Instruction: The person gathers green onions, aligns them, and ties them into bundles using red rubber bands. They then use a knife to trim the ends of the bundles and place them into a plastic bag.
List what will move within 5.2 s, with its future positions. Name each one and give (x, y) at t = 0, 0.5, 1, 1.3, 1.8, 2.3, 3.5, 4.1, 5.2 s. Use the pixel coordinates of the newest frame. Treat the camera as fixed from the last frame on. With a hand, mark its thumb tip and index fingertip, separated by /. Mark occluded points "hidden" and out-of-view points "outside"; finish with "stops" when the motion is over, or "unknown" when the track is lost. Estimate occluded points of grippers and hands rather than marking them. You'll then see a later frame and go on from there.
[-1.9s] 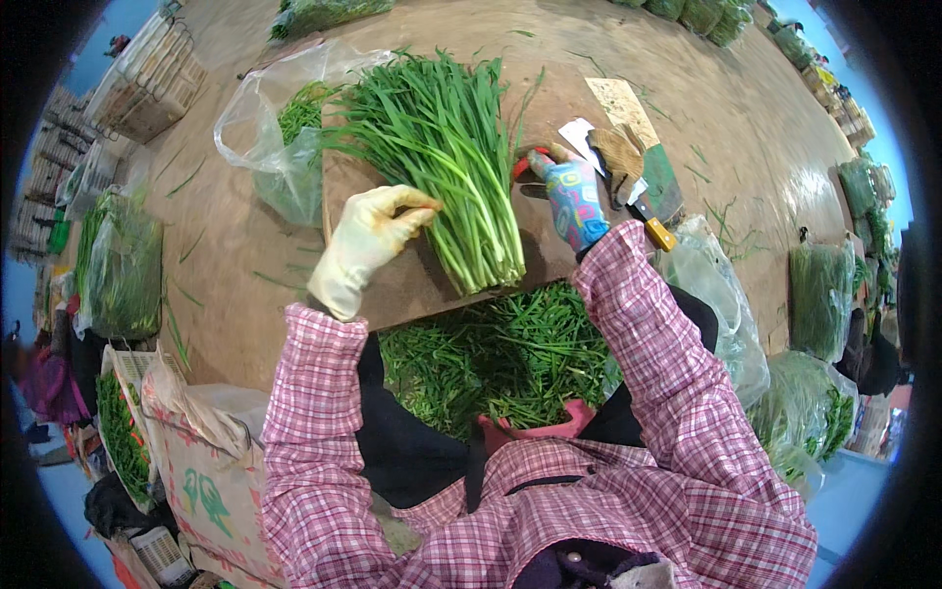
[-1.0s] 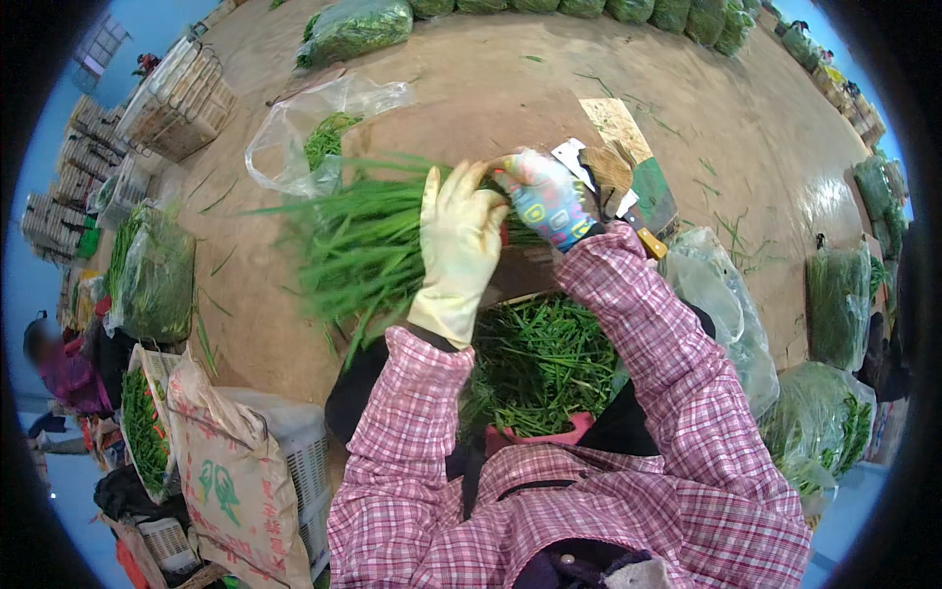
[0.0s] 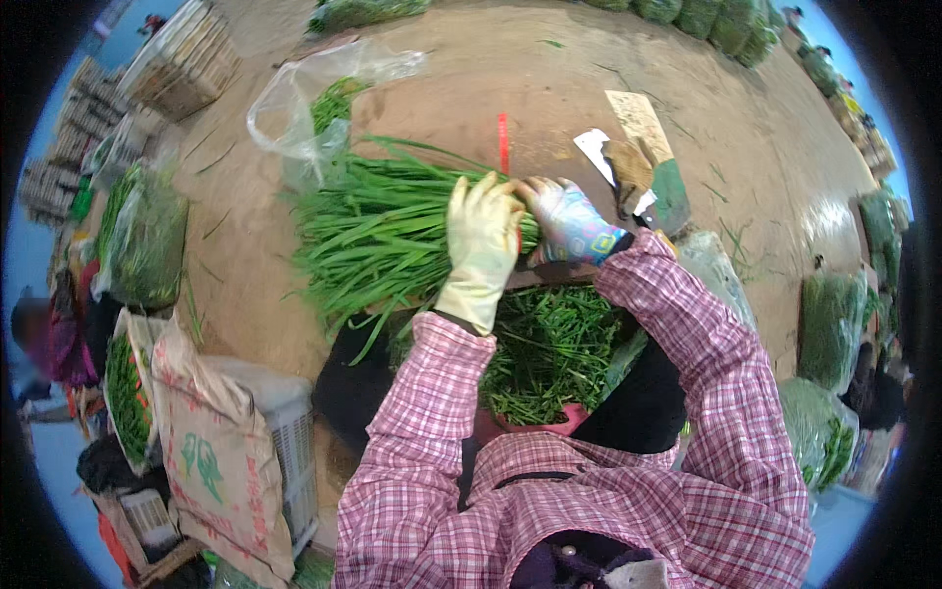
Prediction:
red tie band: (505, 162) (505, 162) (505, 162) (505, 153) (517, 161) (519, 218) (517, 175) (518, 184) (515, 218)
left hand: (520, 213)/(519, 206) (526, 200)/(526, 192) (521, 188)/(517, 183) (514, 188)/(509, 183) (517, 188)/(512, 184) (508, 193)/(505, 179) (504, 164)/(498, 164) (506, 168)/(498, 167) (509, 180)/(502, 180)
right hand: (532, 255)/(517, 182) (528, 236)/(520, 184) (528, 237)/(521, 188) (532, 192)/(528, 161) (525, 147)/(529, 150) (518, 194)/(523, 192) (524, 232)/(533, 193) (512, 160)/(518, 154) (509, 188)/(517, 154)

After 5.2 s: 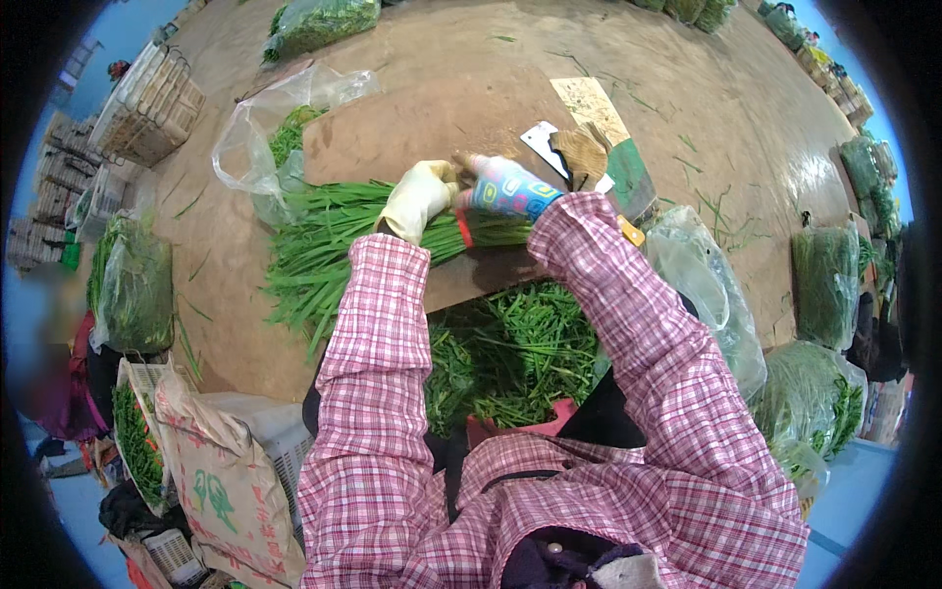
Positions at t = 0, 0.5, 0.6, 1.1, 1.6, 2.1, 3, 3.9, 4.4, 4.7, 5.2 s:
bunch of green onions: (375, 228) (387, 237) (389, 236) (393, 235) (390, 238) (389, 235) (396, 235) (394, 242) (396, 239) (395, 241) (406, 231)
red tie band: (464, 228) (466, 209) (470, 203) (468, 212) (467, 221) (449, 197) hidden (484, 227) (489, 226) (488, 225) (472, 223)
left hand: (459, 190)/(452, 190) (466, 237)/(472, 222) (467, 234)/(471, 226) (478, 223)/(479, 220) (459, 225)/(460, 231) (476, 222)/(424, 172) (482, 231)/(479, 220) (302, 240)/(301, 227) (320, 241)/(319, 235) (301, 245)/(301, 247) (327, 239)/(287, 195)
right hand: (455, 199)/(463, 163) (462, 200)/(459, 162) (464, 203)/(460, 176) (463, 192)/(470, 187) (467, 195)/(474, 186) (458, 200)/(460, 187) (457, 196)/(458, 190) (481, 255)/(479, 246) (487, 252)/(483, 245) (482, 249)/(477, 243) (566, 207)/(562, 191)

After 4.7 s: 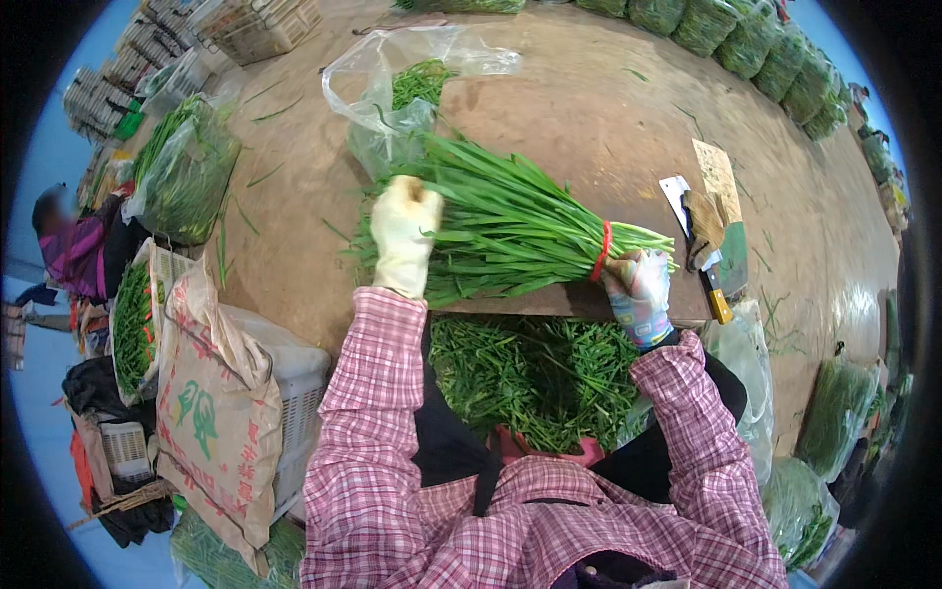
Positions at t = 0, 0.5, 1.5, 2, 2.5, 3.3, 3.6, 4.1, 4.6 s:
bunch of green onions: (523, 230) (558, 228) (519, 218) (509, 225) (523, 220) (524, 233) (533, 242) (525, 228) (513, 228)
red tie band: (603, 250) (597, 244) (560, 203) (560, 202) (566, 203) (589, 240) hidden hidden hidden
cleaver with yellow handle: (696, 243) (696, 243) (695, 245) (665, 269) (653, 233) (673, 226) (653, 227) stops
brown rag glove: (704, 224) (704, 224) (704, 224) (704, 224) (704, 224) (704, 224) (709, 230) (642, 214) (649, 238)
left hand: (415, 192)/(411, 194) (474, 200)/(456, 135) (610, 272)/(610, 211) (609, 265)/(603, 219) (612, 264)/(607, 224) (601, 258)/(619, 222) (614, 262)/(622, 251) (606, 235)/(610, 226) (606, 231)/(608, 223)
right hand: (603, 274)/(603, 266) (682, 265)/(685, 248) (680, 284)/(684, 280) (651, 316)/(659, 318) (635, 281)/(635, 283) (664, 245)/(666, 243) (695, 240)/(697, 230) (633, 248)/(623, 232) (659, 253)/(658, 246)

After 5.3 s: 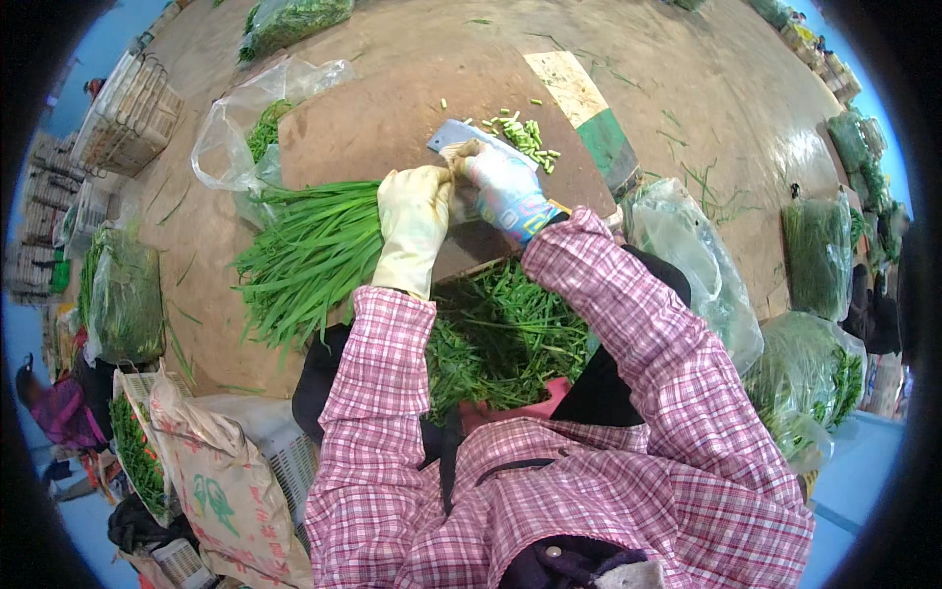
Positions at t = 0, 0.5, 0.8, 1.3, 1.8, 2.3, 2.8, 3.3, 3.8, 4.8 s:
bunch of green onions: (359, 233) (356, 228) (350, 232) (355, 223) (362, 204) (359, 205) (359, 204) (374, 246) stops
red tie band: hidden (418, 207) (410, 195) (416, 211) (421, 201) (417, 198) (421, 200) (414, 286) stops
brown rag glove: (464, 165) (480, 177) (433, 210) (474, 178) (549, 188) (547, 175) (580, 162) stops
left hand: (447, 185)/(447, 179) (424, 239)/(409, 170) (416, 255)/(416, 195) (395, 239)/(411, 179) (394, 209)/(402, 163) (361, 240)/(362, 166) (443, 288)/(429, 262) (431, 315)/(429, 290) (451, 325)/(434, 294) (443, 327)/(428, 295)
right hand: (475, 184)/(468, 173) (516, 188)/(505, 181) (474, 188)/(463, 172) (515, 187)/(508, 180) (553, 184)/(537, 173) (566, 184)/(561, 174) (462, 209)/(460, 165) (485, 281)/(484, 265) (456, 307)/(467, 290) (512, 392)/(508, 368)

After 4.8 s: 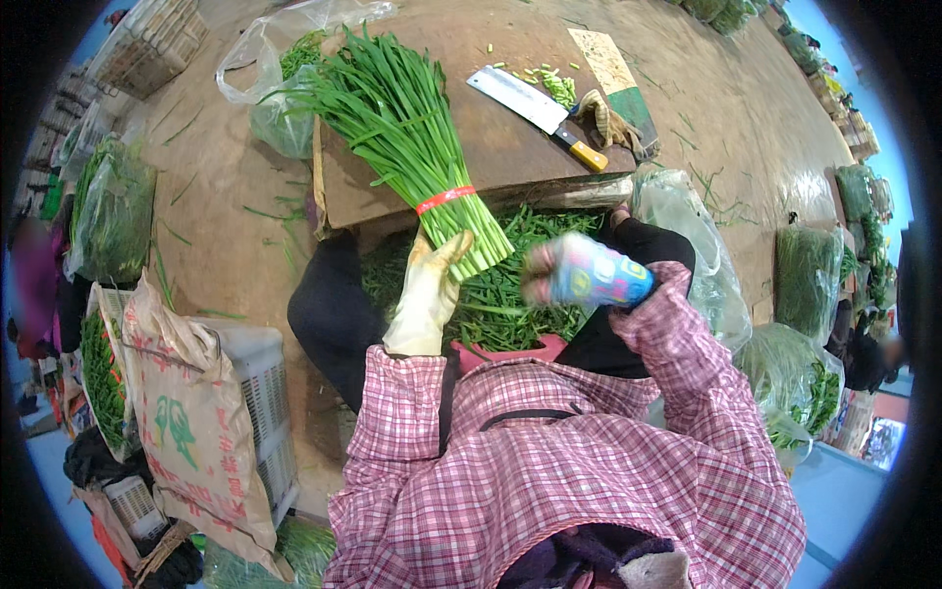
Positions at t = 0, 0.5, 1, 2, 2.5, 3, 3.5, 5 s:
bunch of green onions: (414, 147) (409, 137) (420, 139) (415, 145) (414, 144) (419, 141) (414, 144) (469, 180)
red tie band: (446, 199) (452, 198) (455, 202) (447, 194) (441, 195) (446, 192) (445, 193) (522, 265)
left hand: (463, 237)/(450, 209) (477, 237)/(443, 202) (476, 240)/(444, 205) (463, 229)/(446, 204) (443, 219)/(441, 204) (460, 237)/(446, 201) (453, 237)/(443, 201) (498, 242)/(484, 222)
right hand: (528, 307)/(524, 285) (467, 253)/(468, 237) (467, 111)/(468, 122) (493, 262)/(485, 243) (491, 299)/(491, 286) (496, 323)/(497, 309) (482, 213)/(490, 194) (510, 225)/(506, 216)

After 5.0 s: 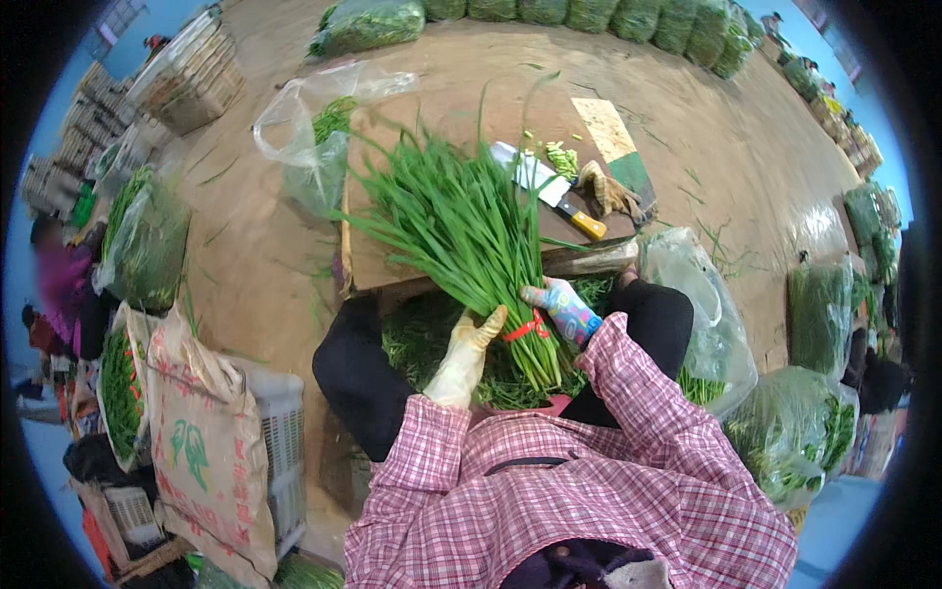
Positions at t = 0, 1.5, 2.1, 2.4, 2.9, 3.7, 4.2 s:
bunch of green onions: (478, 250) outside outside outside outside outside hidden
red tie band: (527, 328) outside outside outside outside outside hidden
left hand: (501, 308)/(490, 289) outside outside outside outside outside (347, 574)/(333, 579)
right hand: (514, 292)/(511, 284) (532, 232)/(531, 231) (546, 208)/(545, 203) (544, 217)/(545, 215) (550, 226)/(545, 219) (578, 251)/(578, 247) (545, 320)/(543, 309)

